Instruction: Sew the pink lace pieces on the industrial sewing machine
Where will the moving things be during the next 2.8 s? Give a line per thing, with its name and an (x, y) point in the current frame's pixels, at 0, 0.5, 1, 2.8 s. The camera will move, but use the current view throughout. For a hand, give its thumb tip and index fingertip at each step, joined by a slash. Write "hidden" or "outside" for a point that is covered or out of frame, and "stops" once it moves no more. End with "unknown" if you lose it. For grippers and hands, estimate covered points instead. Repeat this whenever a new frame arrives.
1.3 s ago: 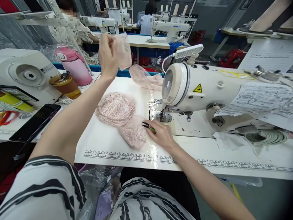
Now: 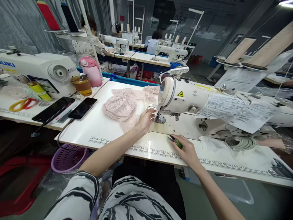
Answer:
green and black thread snips: (176, 142) (181, 142) (181, 141) (187, 134)
left hand: (157, 108)/(154, 110) (164, 110)/(160, 112) (163, 123)/(160, 124) (170, 99)/(165, 103)
right hand: (172, 141)/(169, 135) (176, 140)/(174, 135) (176, 140)/(174, 134) (186, 139)/(181, 133)

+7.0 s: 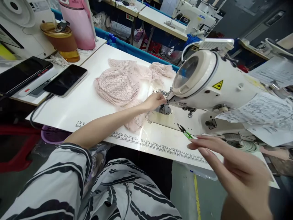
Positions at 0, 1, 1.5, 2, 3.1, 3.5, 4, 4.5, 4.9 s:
green and black thread snips: (186, 133) (186, 133) (186, 133) (186, 133) (186, 133) (186, 133) (187, 133) (179, 126) (171, 125)
left hand: (165, 100)/(163, 102) (172, 117)/(173, 114) (164, 112)/(164, 113) (161, 110)/(161, 112) (165, 117)/(166, 117) (164, 113)/(165, 114) (163, 111)/(163, 113) (166, 112)/(166, 114) (167, 113)/(167, 114)
right hand: (195, 149)/(190, 147) (176, 120)/(173, 122) (172, 110)/(172, 113) unknown

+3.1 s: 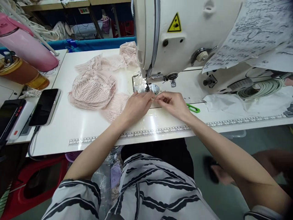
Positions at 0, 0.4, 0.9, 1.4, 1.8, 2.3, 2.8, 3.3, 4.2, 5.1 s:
green and black thread snips: (192, 108) (192, 108) (186, 105) (171, 102) (160, 105) (160, 105) (172, 89) (177, 90) (185, 91) (185, 91)
left hand: (150, 99)/(154, 99) (149, 97)/(151, 97) (147, 94)/(148, 96) (149, 94)/(150, 96) (150, 94)/(151, 96) (151, 94)/(151, 96) (149, 94)/(149, 96) (150, 96)/(152, 97) (156, 97)/(155, 98) (148, 92)/(148, 95)
right hand: (156, 101)/(154, 103) (158, 94)/(158, 96) (186, 105)/(183, 101) (176, 101)/(168, 97) (158, 102)/(154, 101) (156, 100)/(151, 97) (173, 92)/(168, 88) (163, 92)/(159, 93) (160, 90)/(156, 97) (163, 90)/(160, 94)

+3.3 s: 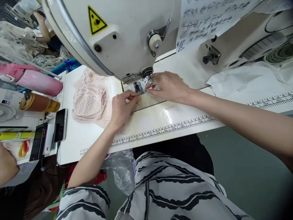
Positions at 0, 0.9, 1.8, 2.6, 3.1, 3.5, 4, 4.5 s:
green and black thread snips: (167, 82) (179, 80) stops
left hand: (138, 97)/(140, 97) (143, 97)/(143, 98) (135, 94)/(136, 96) (136, 91)/(136, 93) stops
right hand: (151, 88)/(148, 90) (144, 89)/(146, 95) (151, 86)/(150, 91) stops

